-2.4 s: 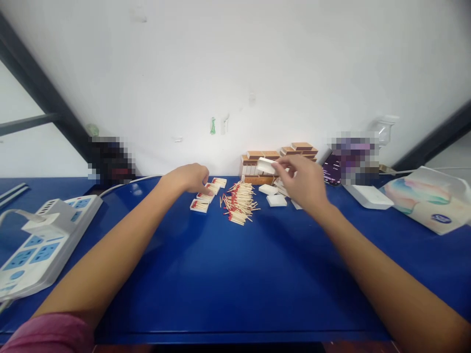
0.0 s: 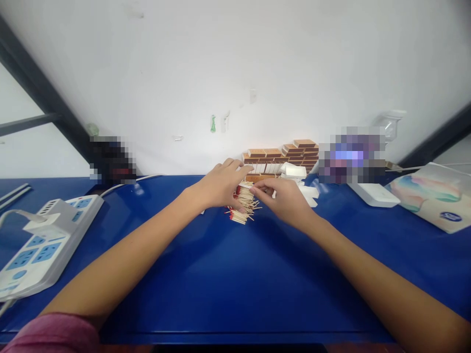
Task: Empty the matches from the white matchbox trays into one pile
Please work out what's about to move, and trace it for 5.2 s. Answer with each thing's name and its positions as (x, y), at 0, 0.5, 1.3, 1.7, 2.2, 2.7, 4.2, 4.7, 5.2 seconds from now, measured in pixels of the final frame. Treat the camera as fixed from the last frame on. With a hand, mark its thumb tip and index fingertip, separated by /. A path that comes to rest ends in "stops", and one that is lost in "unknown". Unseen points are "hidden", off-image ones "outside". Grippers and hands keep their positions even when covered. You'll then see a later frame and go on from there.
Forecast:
white matchbox tray: (247, 185) (245, 183) (261, 175) (265, 174) (295, 183) (245, 183) hidden hidden hidden
white matchbox tray: hidden hidden hidden hidden hidden hidden (277, 198) (277, 195) (254, 192)
left hand: (241, 209)/(253, 172) (237, 205)/(249, 170) (240, 255)/(265, 192) (239, 238)/(265, 185) (244, 229)/(249, 228) (229, 202)/(224, 191) (232, 222)/(216, 206) (234, 218)/(217, 206) (250, 200)/(251, 187)
right hand: (252, 188)/(254, 194) (253, 187)/(251, 187) (267, 177)/(269, 180) (271, 175)/(272, 178) (301, 180)/(308, 188) (251, 188)/(253, 190) (276, 185)/(278, 183) (275, 201)/(286, 200) (256, 199)/(256, 187)

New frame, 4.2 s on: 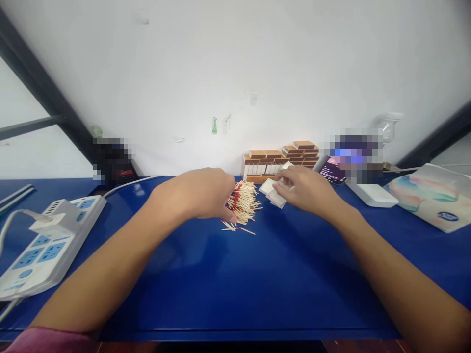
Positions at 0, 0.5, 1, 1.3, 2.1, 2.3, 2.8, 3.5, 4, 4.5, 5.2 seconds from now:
white matchbox tray: (277, 199) (278, 196) (255, 193) (253, 183) (243, 183) (244, 183) (289, 172) hidden hidden hidden hidden
left hand: (234, 222)/(218, 207) (236, 218)/(219, 207) (251, 201)/(252, 188) (248, 190)/(251, 179) (238, 199)/(247, 176) (238, 195)/(243, 179) (238, 186)/(240, 172) (242, 188)/(242, 176) (242, 189)/(242, 178) (243, 175)/(244, 163) (228, 229)/(227, 227)
right hand: (276, 186)/(278, 184) (275, 202)/(286, 201) (257, 199)/(257, 188) (257, 187)/(256, 186) (252, 187)/(249, 184) (252, 187)/(249, 184) (286, 182)/(291, 184) (260, 193)/(259, 187) (277, 190)/(279, 189) (260, 188)/(261, 193) (242, 223)/(249, 228)

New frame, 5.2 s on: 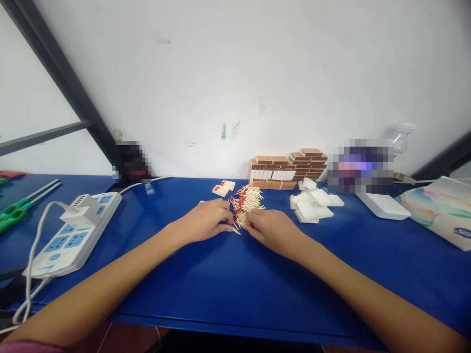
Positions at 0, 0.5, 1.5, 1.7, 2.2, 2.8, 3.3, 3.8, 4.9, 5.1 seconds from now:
left hand: (233, 229)/(231, 227) (242, 222)/(236, 216) (228, 202)/(228, 199) (225, 204)/(225, 200) (224, 205)/(221, 204) (240, 228)/(238, 217) (228, 218)/(225, 217) (235, 228)/(232, 229) (220, 199)/(219, 190) (221, 197)/(220, 189)
right hand: (246, 225)/(253, 230) (253, 211)/(258, 216) (246, 223)/(250, 226) (247, 223)/(252, 227) (243, 226)/(248, 227) (255, 213)/(265, 217) (246, 235)/(252, 235) (242, 222)/(247, 222) (246, 230)/(255, 228) (245, 224)/(252, 225)

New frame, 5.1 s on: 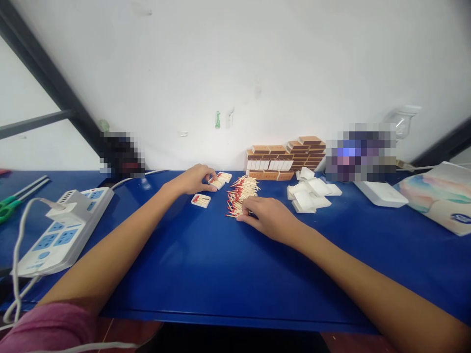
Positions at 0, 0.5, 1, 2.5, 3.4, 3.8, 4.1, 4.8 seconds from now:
white matchbox tray: (216, 182) (215, 184) (225, 180) (265, 180) (283, 183) (283, 183) hidden hidden
white matchbox tray: (224, 176) (224, 176) (224, 176) (224, 176) (224, 178) (223, 172) (255, 188) (274, 175)
left hand: (216, 190)/(215, 182) (216, 191)/(213, 181) (226, 188)/(225, 178) (215, 176)/(215, 168) (223, 182)/(225, 172) (222, 177)/(219, 172) (252, 195)/(249, 184) (218, 202)/(217, 189)
right hand: (240, 217)/(248, 217) (242, 214)/(250, 217) (253, 182)/(259, 194) (271, 182)/(273, 183) (312, 162)/(317, 168) (283, 171)/(290, 181) (259, 180)/(267, 198) (276, 171)/(283, 181)

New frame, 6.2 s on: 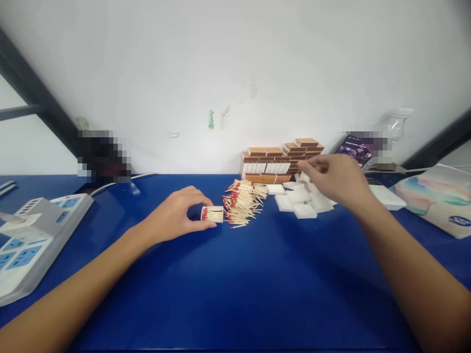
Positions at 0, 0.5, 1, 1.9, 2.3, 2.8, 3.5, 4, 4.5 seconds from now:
white matchbox tray: (212, 214) (233, 215) (261, 181) (277, 175) hidden hidden hidden hidden hidden
left hand: (215, 225)/(213, 212) (228, 237)/(230, 207) (215, 216)/(217, 207) (214, 216)/(215, 208) (206, 207)/(201, 205) (207, 203)/(208, 193) (208, 211)/(211, 196) stops
right hand: (297, 164)/(302, 174) (240, 205)/(250, 220) (266, 181)/(268, 184) (285, 171)/(291, 179) (277, 177)/(285, 186) (275, 202)/(278, 209) (280, 204)/(278, 202) (281, 204)/(280, 207) (279, 204)/(279, 208)

